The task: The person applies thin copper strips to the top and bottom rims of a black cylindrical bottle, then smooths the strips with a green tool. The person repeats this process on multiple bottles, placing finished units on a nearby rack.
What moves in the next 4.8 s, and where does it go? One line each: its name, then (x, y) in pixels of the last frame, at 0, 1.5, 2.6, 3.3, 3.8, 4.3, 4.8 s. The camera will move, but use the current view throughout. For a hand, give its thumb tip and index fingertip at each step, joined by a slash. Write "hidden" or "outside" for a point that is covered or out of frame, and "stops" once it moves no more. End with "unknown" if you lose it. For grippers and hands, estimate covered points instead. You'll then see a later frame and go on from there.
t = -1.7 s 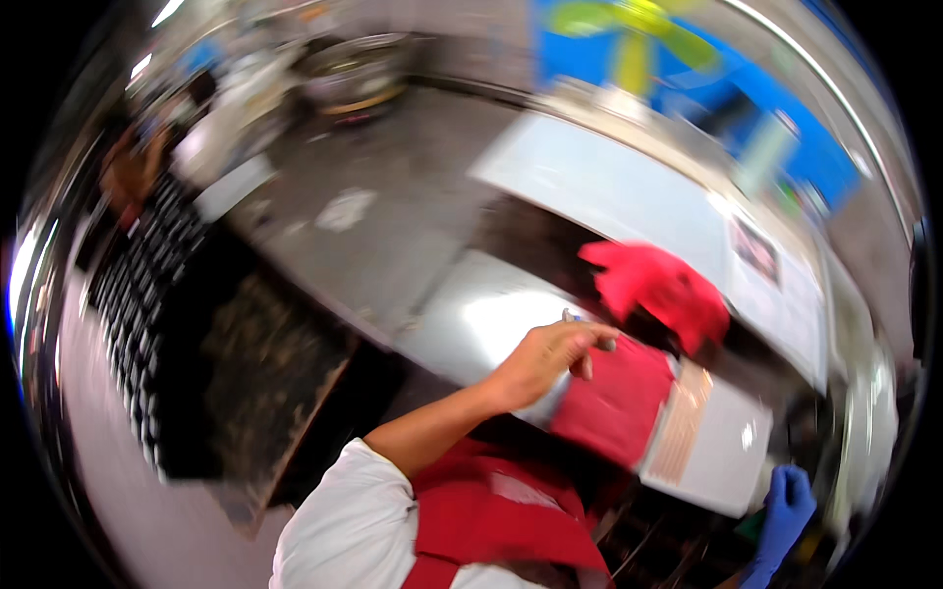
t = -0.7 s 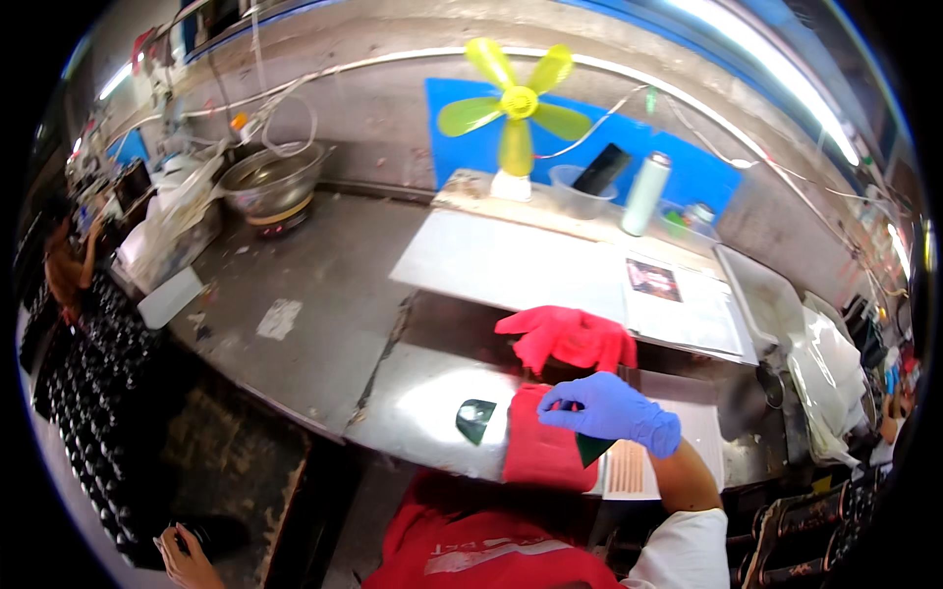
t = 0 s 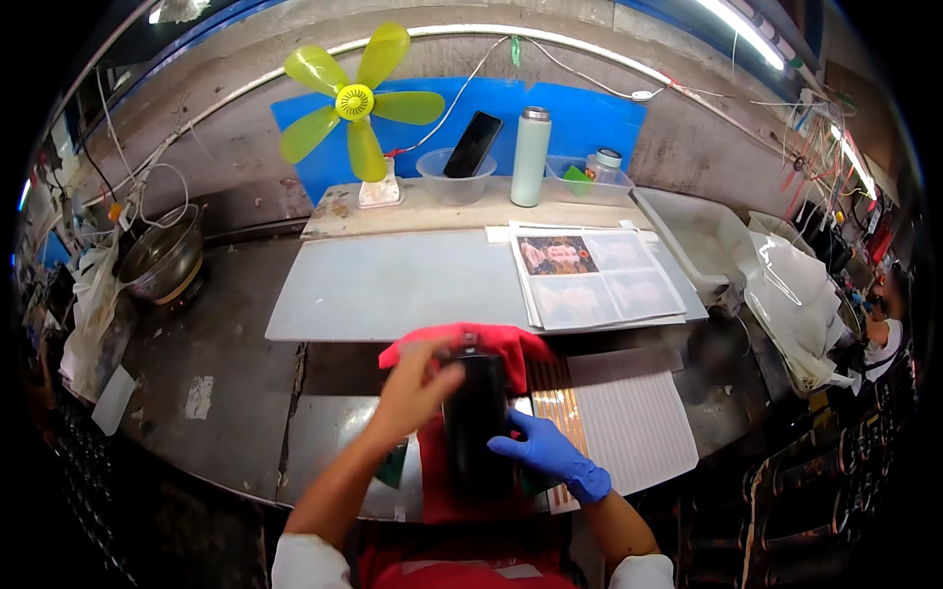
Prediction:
black and gold printed label: (557, 255) (527, 278) hidden (584, 314) (584, 339) (602, 336) (474, 457)
green plastic scraper: (533, 479) (565, 342) (528, 319) (630, 393) (613, 372) (625, 395) (534, 467)
left hand: (455, 375)/(448, 347) (482, 459)/(450, 400) (479, 455)/(446, 400) (479, 456)/(447, 399) (477, 446)/(438, 390) (470, 435)/(442, 383) (400, 417)/(440, 409)
right hand: (488, 450)/(494, 415) (527, 308)/(550, 276) (509, 274)/(515, 272) (600, 365)/(591, 351) (615, 314)/(607, 326) (626, 344)/(626, 327) (498, 424)/(492, 399)

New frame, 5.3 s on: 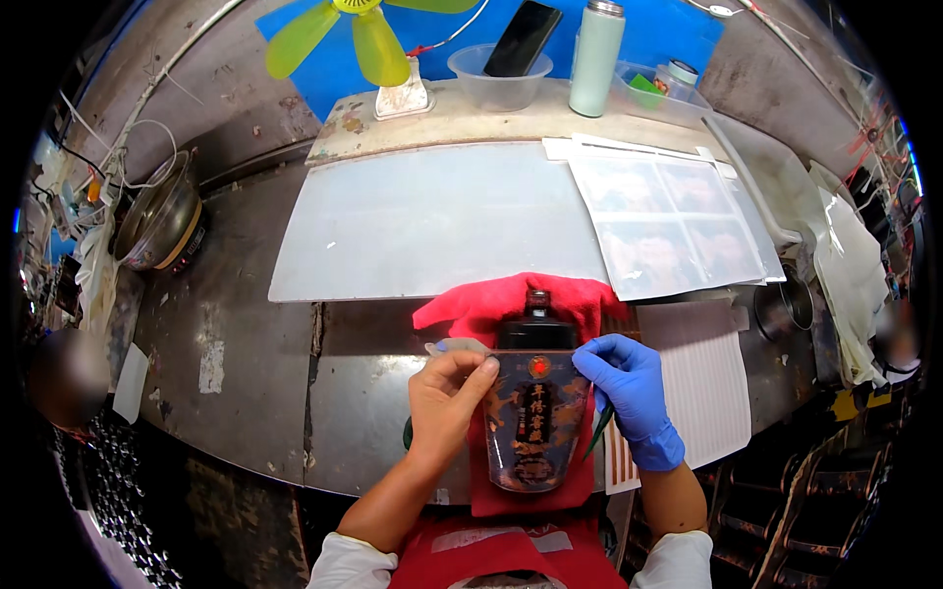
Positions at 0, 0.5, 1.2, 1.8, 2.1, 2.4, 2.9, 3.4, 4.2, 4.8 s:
green plastic scraper: (601, 424) (595, 414) (593, 410) (590, 412) (596, 466) (599, 470) (596, 472) (599, 473) (597, 489) (598, 474)
left hand: (493, 367)/(490, 362) (484, 347)/(485, 337) (509, 341)/(476, 313) (537, 330)/(529, 273) (548, 402)/(543, 334) (548, 386)/(551, 319) (560, 378)/(568, 316) (553, 407)/(556, 341) (553, 444)/(558, 375) (529, 416)/(512, 345)
right hand: (579, 356)/(578, 355) (577, 344)/(578, 345) (579, 342)/(577, 346) (580, 331)/(577, 334) (568, 408)/(574, 406) (571, 408)/(572, 413) (575, 408)/(577, 413) (578, 407)/(579, 412) (566, 437)/(574, 436) (570, 416)/(575, 412)

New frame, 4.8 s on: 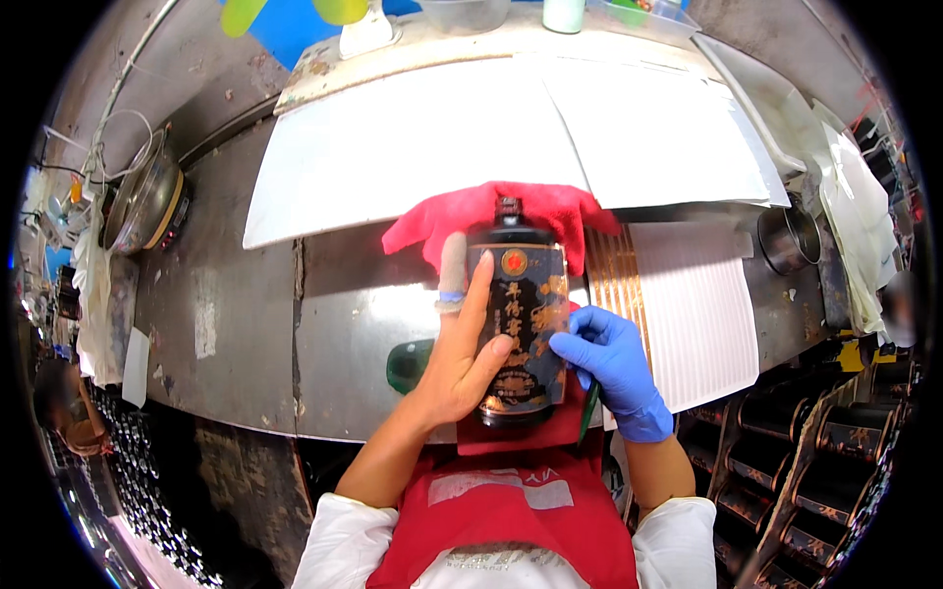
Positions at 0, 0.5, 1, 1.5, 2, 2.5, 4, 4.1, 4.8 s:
green plastic scraper: (589, 408) (585, 357) (590, 359) (589, 364) (588, 374) (572, 392) (590, 435) (589, 434) (617, 349)
left hand: (507, 341)/(485, 263) (492, 299)/(456, 251) (505, 327)/(461, 264) (518, 343)/(468, 263) (529, 354)/(460, 254) (518, 344)/(464, 259) (505, 365)/(462, 268) (512, 367)/(463, 269) (545, 425)/(555, 371)
right hand: (555, 340)/(561, 337) (550, 288)/(556, 287) (555, 298)/(564, 293) (555, 290)/(561, 296) (546, 307)/(555, 316) (544, 319)/(552, 313) (535, 391)/(532, 335) (534, 393)/(532, 334) (643, 285)/(595, 302)

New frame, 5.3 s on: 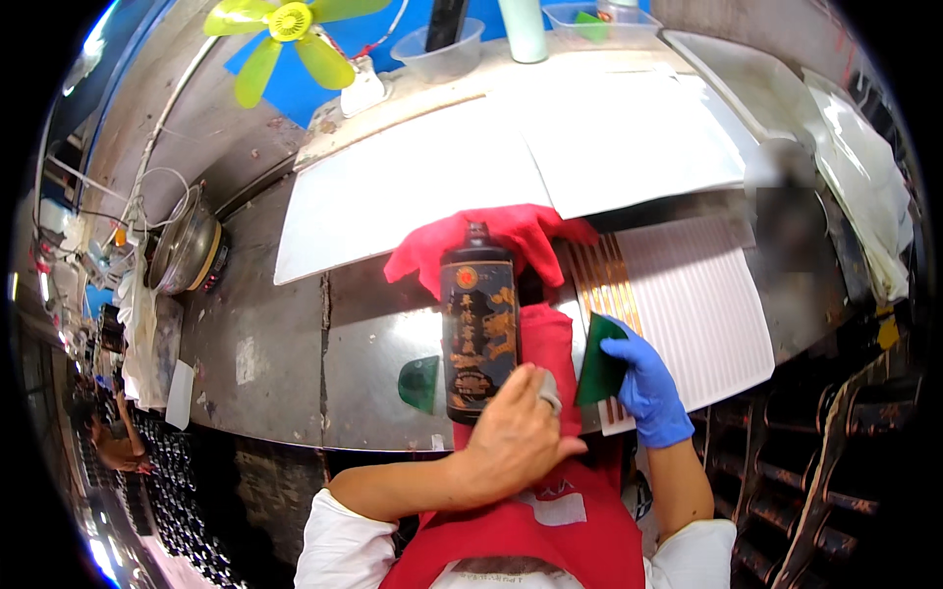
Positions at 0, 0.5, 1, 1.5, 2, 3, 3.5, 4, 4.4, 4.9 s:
black cylindrical bottle: (480, 327) (477, 316) (492, 324) (507, 326) (486, 325) (485, 328) (482, 329) (501, 330) (502, 328) (482, 325)
black and gold printed label: (480, 336) (483, 324) (495, 333) (512, 332) (490, 333) (487, 336) (487, 337) (503, 340) (502, 338) (482, 334)
green plastic scraper: (600, 362) (600, 354) (570, 353) (581, 396) (599, 358) (496, 415) (523, 310) (569, 319) (564, 348) (525, 350)
green plastic scraper: (418, 384) (418, 384) (418, 384) (418, 384) (418, 384) (424, 381) (447, 307) (437, 327) (452, 346) (459, 366)
left hand: (576, 441)/(555, 384) (496, 394)/(487, 331) (464, 334)/(466, 271) (490, 330)/(466, 265) (500, 390)/(464, 305) (434, 390)/(411, 368) (453, 291)/(437, 277) (434, 306)/(424, 298) (449, 332)/(441, 321) (460, 353)/(444, 337)
right hand: (611, 347)/(596, 318) (606, 332)/(597, 309) (538, 299)/(543, 316) (552, 349)/(556, 333) (601, 343)/(604, 318) (530, 435)/(502, 426) (525, 300)/(534, 262) (574, 298)/(579, 277) (560, 330)/(568, 306) (529, 342)/(539, 307)

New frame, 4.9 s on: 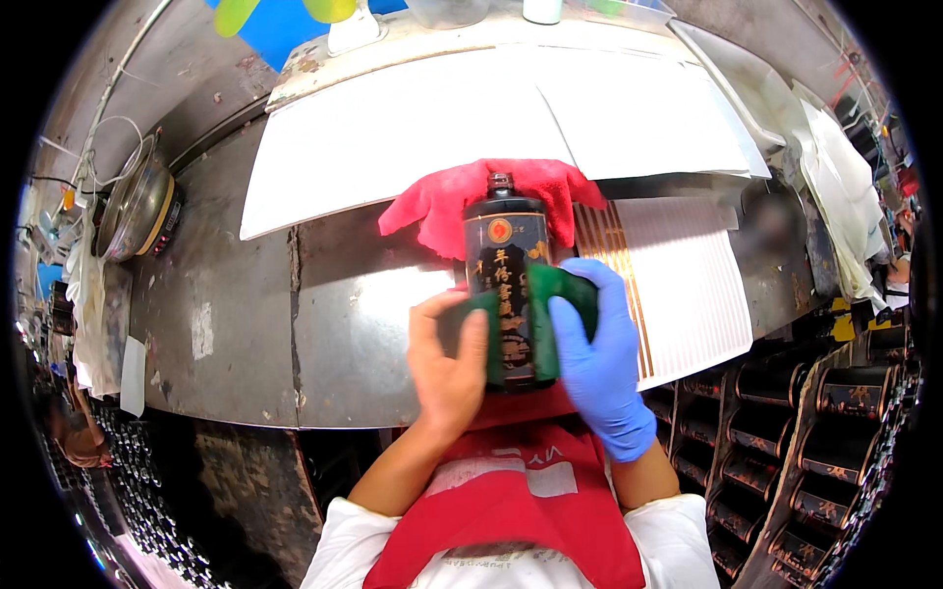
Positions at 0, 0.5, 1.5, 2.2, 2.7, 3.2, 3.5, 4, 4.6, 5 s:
black cylindrical bottle: (508, 287) (502, 290) (486, 297) (502, 291) (488, 291) (507, 289) (515, 287) (511, 286) (508, 287) (493, 294)
black and gold printed label: (508, 297) (503, 296) (486, 307) (506, 300) (492, 297) (513, 297) (523, 295) (524, 290) (515, 294) (484, 301)
green plastic scraper: (557, 315) (563, 294) (560, 233) (557, 283) (552, 181) (567, 233) (518, 418) (512, 388) (545, 282) (576, 399)
green plastic scraper: (476, 333) (440, 321) (403, 350) stops
left hand: (478, 318)/(459, 301) (444, 316)/(430, 302) (484, 384)/(436, 314) (487, 384)/(472, 305) (469, 386)/(478, 338) (484, 375)/(477, 330) (487, 381)/(475, 335) (520, 390)/(460, 331) (527, 392)/(456, 311) (494, 534)/(525, 533)
right hand: (562, 306)/(573, 270) (565, 281)/(577, 253) (564, 236)/(567, 213) (559, 284)/(559, 260) (558, 201)/(565, 178) (570, 257)/(573, 234) (543, 411)/(528, 403) (532, 388)/(518, 373) (530, 322)/(514, 294) (571, 404)/(570, 389)

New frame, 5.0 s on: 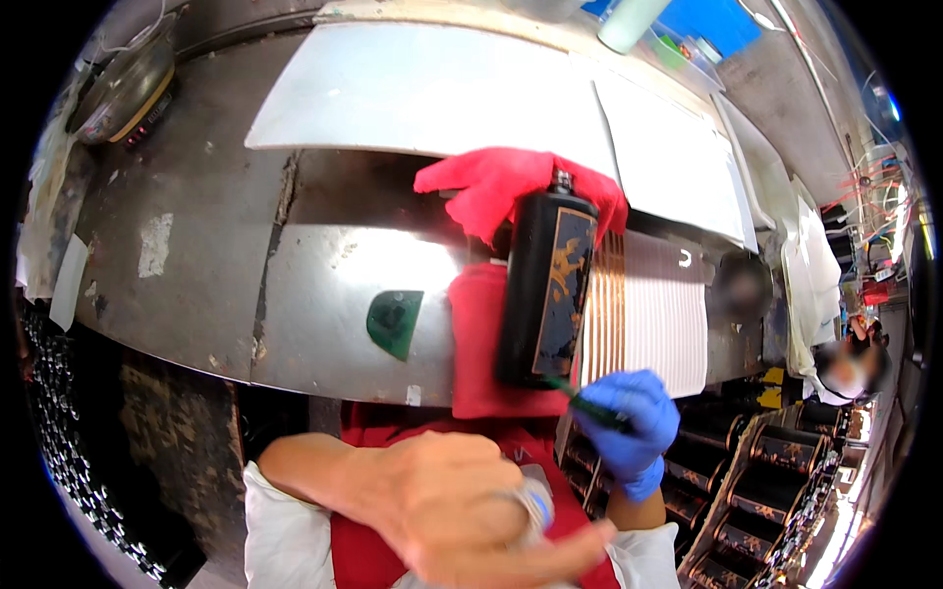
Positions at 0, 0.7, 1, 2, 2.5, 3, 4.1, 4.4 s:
black and gold printed label: (564, 296) (564, 296) (564, 296) (541, 296) (547, 296) (557, 294) stops
green plastic scraper: (585, 402) (557, 411) (590, 212) (648, 424) (610, 448) (701, 429) (704, 315) (700, 311)
thin copper strip: hidden hidden hidden hidden hidden (665, 358) (602, 234) (604, 236)
left hand: (532, 530)/(583, 525) (587, 535)/(611, 538) (642, 483)/(697, 447) (521, 391)/(488, 264) (514, 394)/(498, 275) (511, 400)/(492, 287) (506, 208)/(507, 204) (512, 207)/(511, 203)
right hand: (574, 406)/(587, 392) (567, 405)/(572, 397) (596, 230)/(590, 204) (657, 385)/(646, 398) (616, 413)/(612, 407) (702, 374)/(680, 381) (696, 261)/(696, 269) (693, 258)/(692, 266)

